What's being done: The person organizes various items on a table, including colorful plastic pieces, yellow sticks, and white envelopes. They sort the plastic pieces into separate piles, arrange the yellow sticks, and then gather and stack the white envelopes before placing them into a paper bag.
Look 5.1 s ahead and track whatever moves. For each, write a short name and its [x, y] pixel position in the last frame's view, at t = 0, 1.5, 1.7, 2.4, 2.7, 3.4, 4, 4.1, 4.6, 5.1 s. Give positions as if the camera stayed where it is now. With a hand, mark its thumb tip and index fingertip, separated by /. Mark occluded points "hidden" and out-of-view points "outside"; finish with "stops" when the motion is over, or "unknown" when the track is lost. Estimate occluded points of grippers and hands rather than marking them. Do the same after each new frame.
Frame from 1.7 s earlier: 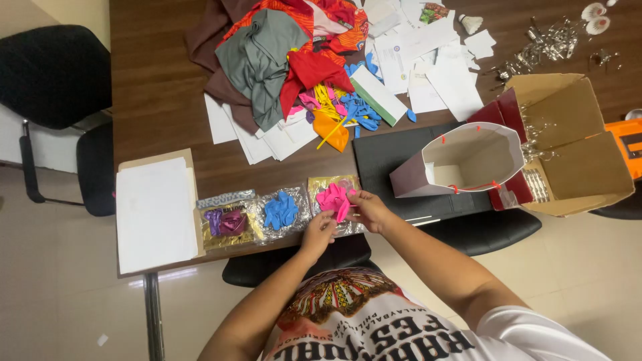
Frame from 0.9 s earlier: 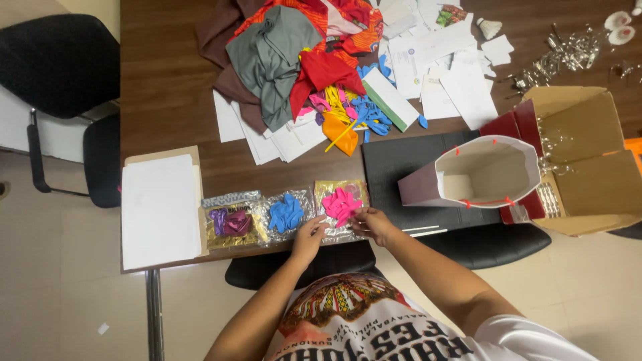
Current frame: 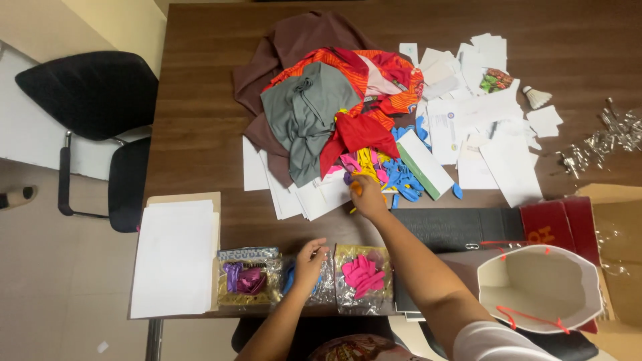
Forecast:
pink balloon: [349, 162] [362, 282] [362, 280] hidden hidden hidden hidden hidden hidden hidden
pink balloon: [334, 169] [334, 169] [334, 169] [334, 169] [334, 169] [336, 164] [386, 237] [395, 254] [377, 283] [362, 301]
left hand: [324, 250]/[325, 240] [353, 301]/[356, 301] [354, 303]/[342, 278] [330, 290]/[333, 279] [323, 280]/[324, 269] [312, 251]/[312, 241] [284, 282]/[284, 267] [275, 291]/[276, 276] [320, 292]/[323, 278] [356, 297]/[357, 289]
right hand: [351, 191]/[353, 179] [377, 280]/[380, 269] [378, 278]/[383, 266] [368, 273]/[368, 265] [351, 244]/[348, 233] [333, 180]/[333, 173] [388, 249]/[391, 242] [399, 266]/[402, 258] [383, 291]/[385, 279] [366, 311]/[361, 302]

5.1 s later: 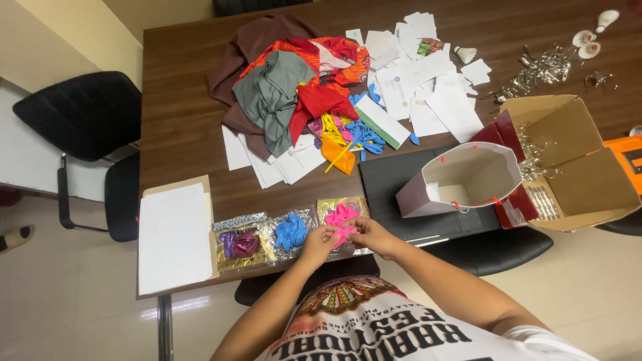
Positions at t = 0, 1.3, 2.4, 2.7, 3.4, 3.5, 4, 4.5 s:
long yellow balloon: hidden hidden hidden hidden hidden hidden [336, 122] [356, 128]
left hand: [339, 236]/[339, 231] [344, 252]/[343, 245] [296, 249]/[300, 242] [298, 236]/[300, 229] [310, 194]/[312, 189] [311, 191]/[312, 186] [305, 200]/[306, 195] [314, 197]/[315, 190]
right hand: [346, 237]/[341, 232] [371, 237]/[367, 235] [332, 236]/[331, 232] [334, 232]/[332, 227] [333, 155]/[333, 156] [335, 137]/[336, 135] [332, 128]/[335, 126] [352, 136]/[354, 136]

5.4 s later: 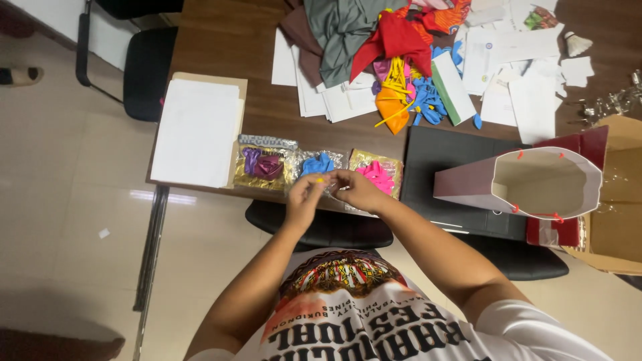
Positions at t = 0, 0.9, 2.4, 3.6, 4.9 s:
bunch of blue balloons: [317, 164] [310, 166] [303, 171] stops
long yellow balloon: [319, 180] [270, 204] [306, 196] [339, 203] [342, 169]
left hand: [321, 183]/[320, 184] [287, 204]/[294, 197] [309, 188]/[312, 189] [339, 188]/[334, 184] [314, 183]/[314, 183]
right hand: [337, 193]/[326, 178] [298, 184]/[310, 155] [312, 195]/[309, 189] [342, 197]/[335, 192] [339, 176]/[344, 174]

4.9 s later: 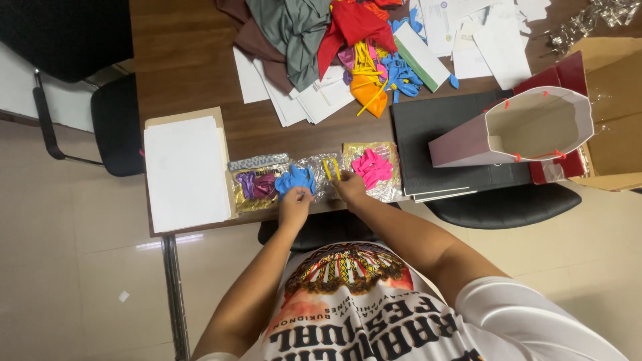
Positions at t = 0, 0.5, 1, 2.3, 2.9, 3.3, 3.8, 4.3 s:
long yellow balloon: [332, 170] [348, 183] stops
long yellow balloon: [372, 99] [372, 99] [372, 99] [403, 94] [383, 153] [371, 163] [368, 168] [368, 161]
left hand: [308, 193]/[308, 193] [322, 203]/[322, 200] [374, 173]/[374, 168] [376, 160]/[377, 155] [378, 164]/[377, 156] [366, 164]/[370, 153] [364, 167]/[362, 160] [359, 179]/[361, 168]
right hand: [331, 178]/[335, 174] [360, 194]/[358, 188] [397, 164]/[391, 159] [402, 96]/[402, 91] [401, 151]/[399, 146] [376, 175]/[372, 165] [370, 179]/[370, 169] [366, 169]/[367, 168]

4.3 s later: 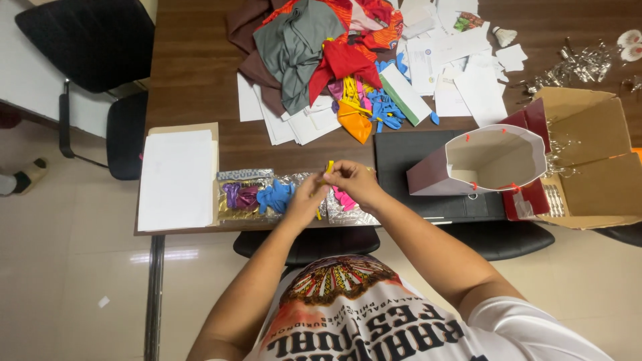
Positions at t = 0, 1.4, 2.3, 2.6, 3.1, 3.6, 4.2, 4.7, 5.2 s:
long yellow balloon: [329, 170] [300, 195] stops
long yellow balloon: hidden hidden [358, 127] [365, 115] [380, 94] [343, 147] [319, 165] [324, 174] [313, 188]
left hand: [323, 189]/[326, 179] [310, 210]/[314, 204] [336, 157]/[337, 151] [332, 159]/[333, 153] [331, 169]/[333, 163] [334, 153]/[327, 135] [315, 166]/[319, 162] [319, 183]/[319, 180] [309, 184]/[309, 179]
right hand: [326, 177]/[328, 177] [360, 194]/[359, 189] [361, 112]/[357, 107] [371, 99]/[371, 98] [383, 79]/[389, 74] [344, 131]/[345, 119] [360, 105]/[371, 84] [330, 165]/[329, 163] [312, 191]/[308, 188]

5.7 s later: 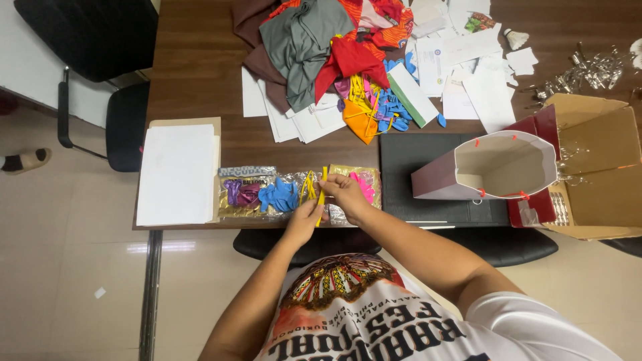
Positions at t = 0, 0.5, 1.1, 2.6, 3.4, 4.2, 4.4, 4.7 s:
long yellow balloon: [323, 187] [314, 198] [308, 194] stops
left hand: [322, 205]/[325, 207] [301, 210]/[305, 215] [277, 231]/[283, 225] [335, 169]/[337, 164] [327, 180]/[330, 176] [332, 184]/[336, 179] stops
right hand: [322, 182]/[320, 183] [312, 183]/[313, 184] [359, 216]/[357, 214] [364, 141]/[366, 127] [372, 138]/[370, 136] [373, 132]/[377, 121] [371, 133]/[375, 127] [376, 131]/[380, 128]

